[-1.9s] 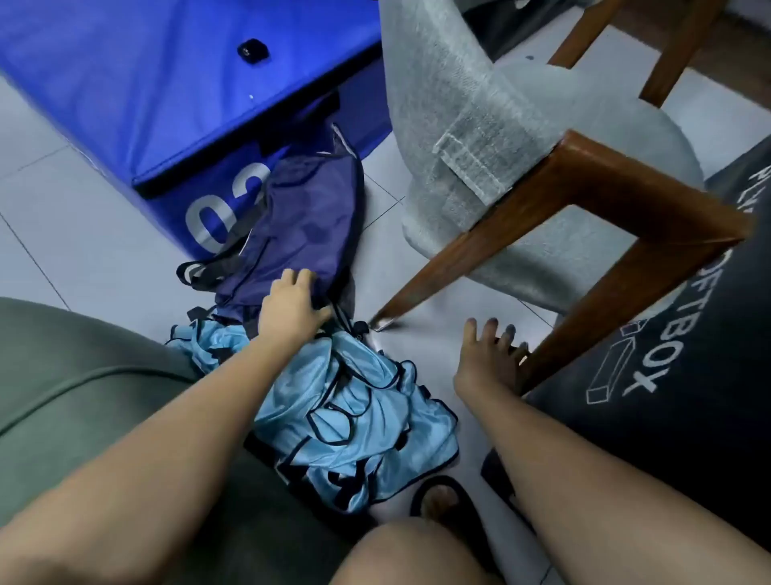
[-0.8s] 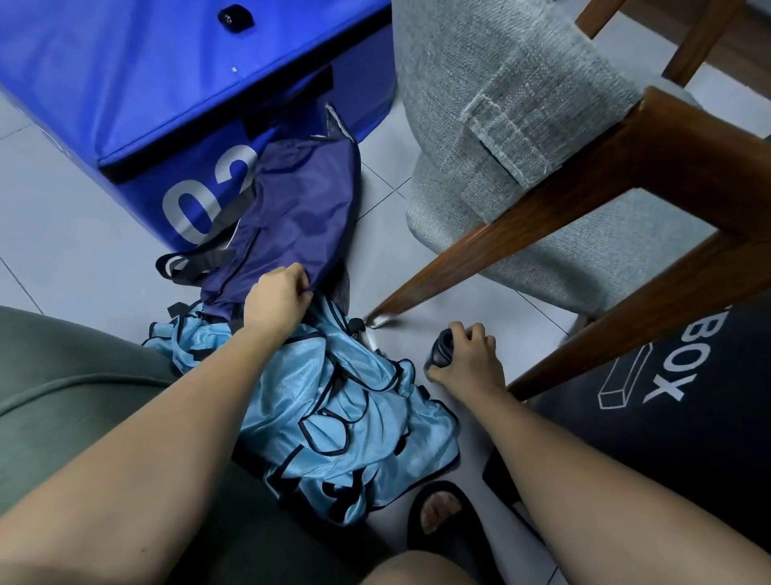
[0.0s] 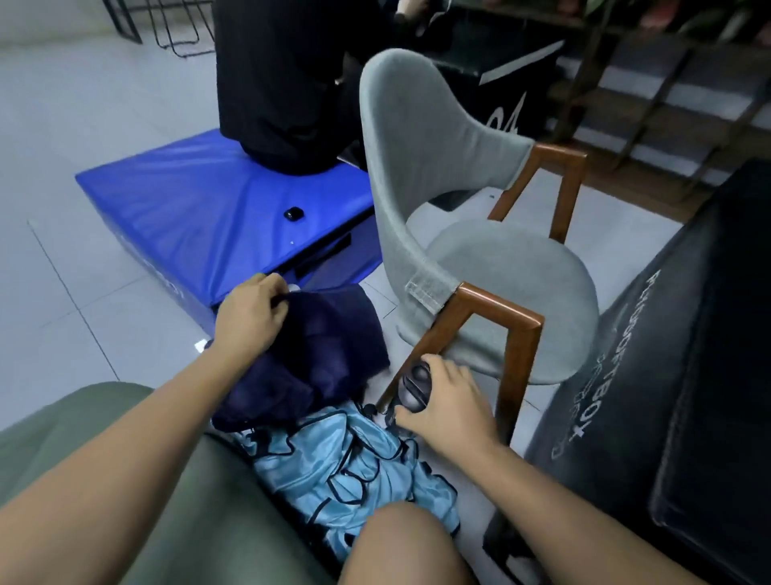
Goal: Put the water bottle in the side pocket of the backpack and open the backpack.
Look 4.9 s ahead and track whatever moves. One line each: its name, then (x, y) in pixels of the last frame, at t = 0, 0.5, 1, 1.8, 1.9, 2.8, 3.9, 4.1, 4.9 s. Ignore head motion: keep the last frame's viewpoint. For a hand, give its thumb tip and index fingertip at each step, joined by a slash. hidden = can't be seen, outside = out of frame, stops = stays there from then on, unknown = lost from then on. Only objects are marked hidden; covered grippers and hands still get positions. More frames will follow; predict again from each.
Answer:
purple duffel backpack: (307, 356) (229, 333) hidden hidden hidden outside outside outside outside
black water bottle: (412, 392) (552, 386) hidden hidden hidden outside outside stops
left hand: (280, 305)/(280, 297) (223, 100)/(230, 68) unknown
right hand: (397, 408)/(419, 365) (517, 373)/(578, 280) unknown

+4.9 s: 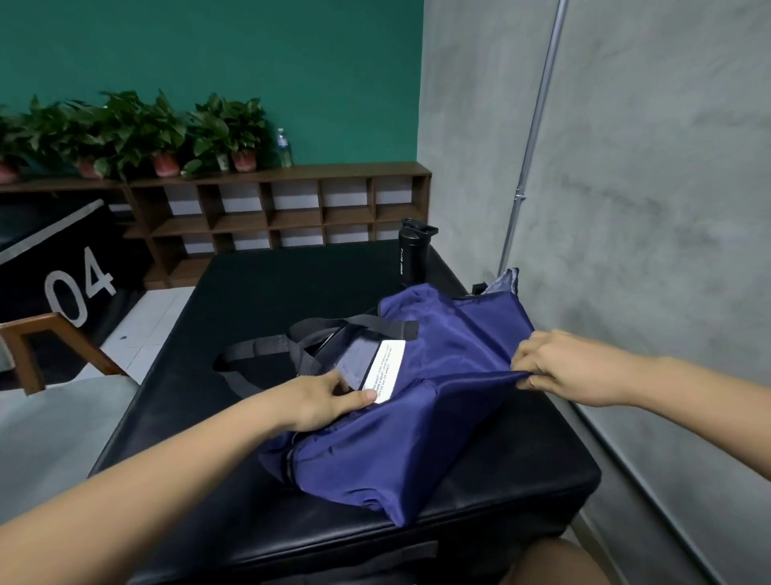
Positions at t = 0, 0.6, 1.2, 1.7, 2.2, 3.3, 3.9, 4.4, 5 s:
purple duffel backpack: (410, 404) (402, 409) (422, 420) (405, 429) (410, 408) (453, 414) (449, 370) (454, 406) (460, 397)
left hand: (378, 396)/(353, 399) (358, 419)/(346, 394) (349, 386)/(381, 358) (377, 390)/(385, 384) (337, 388)/(317, 360) (367, 287)/(348, 300) (378, 267)/(368, 274) (409, 363)/(423, 337) (416, 371)/(383, 366)
right hand: (520, 385)/(521, 387) (452, 335)/(438, 337) (333, 325)/(352, 351) (377, 310)/(376, 304) (515, 363)/(515, 339) (463, 336)/(478, 360) (538, 267)/(550, 292) (484, 350)/(465, 326) (537, 347)/(538, 354)

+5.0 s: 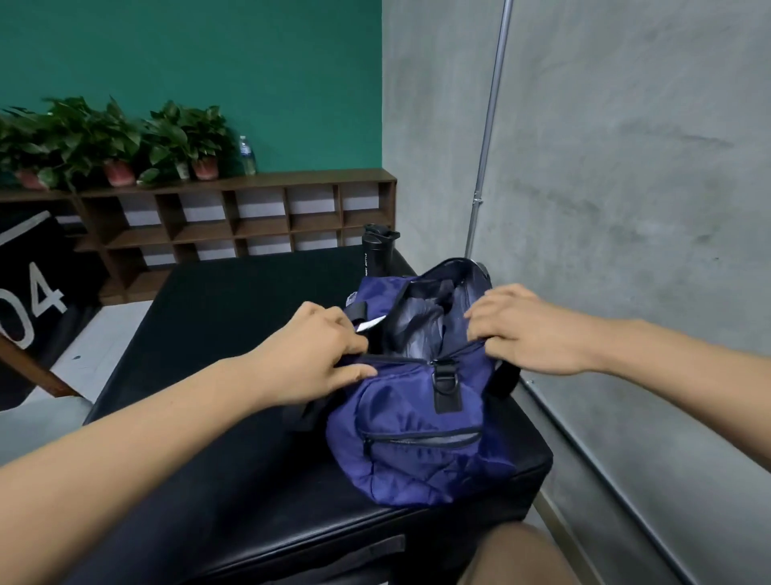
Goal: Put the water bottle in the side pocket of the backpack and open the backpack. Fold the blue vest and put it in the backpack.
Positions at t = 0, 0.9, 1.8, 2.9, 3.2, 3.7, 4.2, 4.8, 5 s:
purple duffel backpack: (416, 392) (434, 413) (436, 408) (478, 379) (483, 360) (468, 375) (453, 379) (453, 379) hidden
left hand: (373, 370)/(342, 367) (402, 347)/(420, 336) (365, 319)/(353, 305) (397, 343)/(400, 328) (421, 318)/(415, 327) (410, 349)/(400, 353) (349, 342)/(355, 341) outside outside
right hand: (485, 341)/(487, 348) (455, 438)/(492, 417) (423, 336)/(440, 342) (511, 283)/(520, 296) (501, 252)/(511, 265) (494, 299)/(509, 309) (428, 296)/(434, 261) outside outside

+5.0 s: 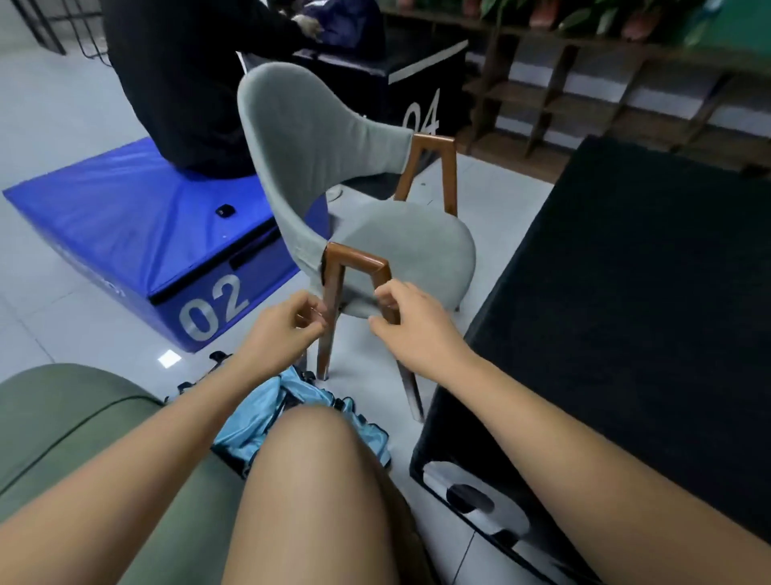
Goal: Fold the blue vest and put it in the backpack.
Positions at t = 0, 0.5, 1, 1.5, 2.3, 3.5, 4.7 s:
bunch of light blue vests: (271, 410) (277, 409) (280, 429) (275, 409) (294, 258) (471, 49) (394, 234)
left hand: (317, 329)/(326, 318) (276, 409)/(269, 368) (265, 424)/(281, 388) (257, 389)/(268, 368) (274, 200)/(273, 180) outside (369, 227)/(368, 188)
right hand: (372, 317)/(375, 300) (303, 413)/(324, 389) (289, 445)/(306, 405) (295, 402)/(291, 386) (334, 172)/(338, 185) outside (406, 208)/(409, 173)

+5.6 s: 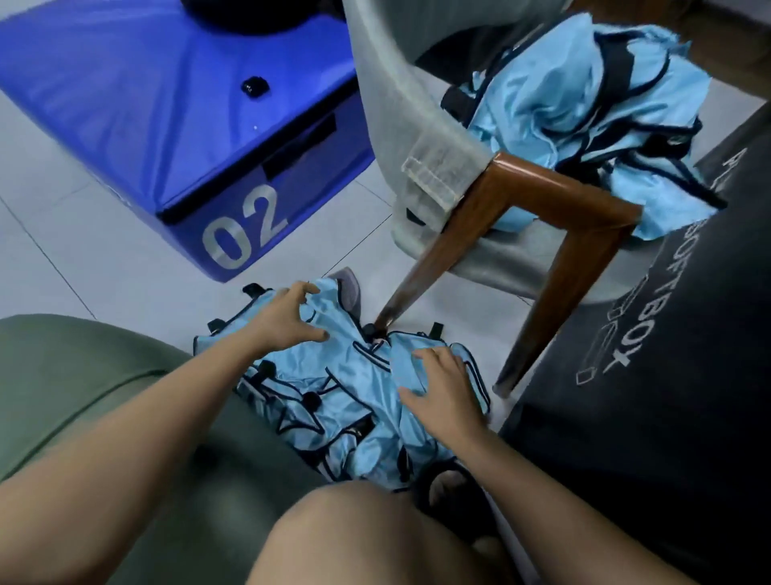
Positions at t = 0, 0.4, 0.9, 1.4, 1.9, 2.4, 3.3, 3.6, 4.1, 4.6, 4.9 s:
bunch of light blue vests: (349, 386) (343, 376) (342, 378) (363, 398) (368, 387) (313, 335) outside outside (550, 160) (540, 172) (567, 155)
left hand: (329, 339)/(318, 296) (327, 341)/(311, 288) (329, 351)/(301, 312) (372, 378)/(364, 344) (384, 371)/(377, 335) (317, 291)/(316, 228) unknown
right hand: (399, 387)/(412, 355) (394, 430)/(422, 370) (398, 437)/(436, 383) (370, 419)/(393, 383) (370, 397)/(390, 356) (334, 348)/(351, 261) unknown

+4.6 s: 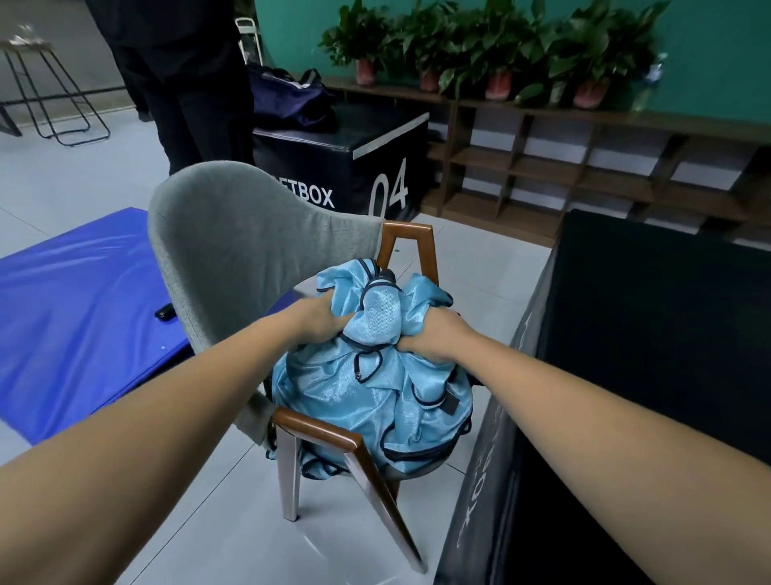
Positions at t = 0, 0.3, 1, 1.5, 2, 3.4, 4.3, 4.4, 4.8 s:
bunch of light blue vests: (373, 368) (378, 363) (358, 478) stops
grey chair with wooden arms: (337, 374) (337, 374) (302, 436) outside hidden hidden hidden hidden hidden
light blue vest with black trim: hidden hidden hidden (372, 477) (396, 445) hidden hidden hidden hidden
left hand: (367, 313)/(352, 300) (356, 355)/(337, 343) (330, 484)/(276, 466) outside (291, 506)/(263, 492) unknown
right hand: (394, 350)/(403, 338) (405, 335)/(430, 315) (398, 403)/(393, 356) (316, 430)/(359, 401) (368, 312)/(390, 342) unknown

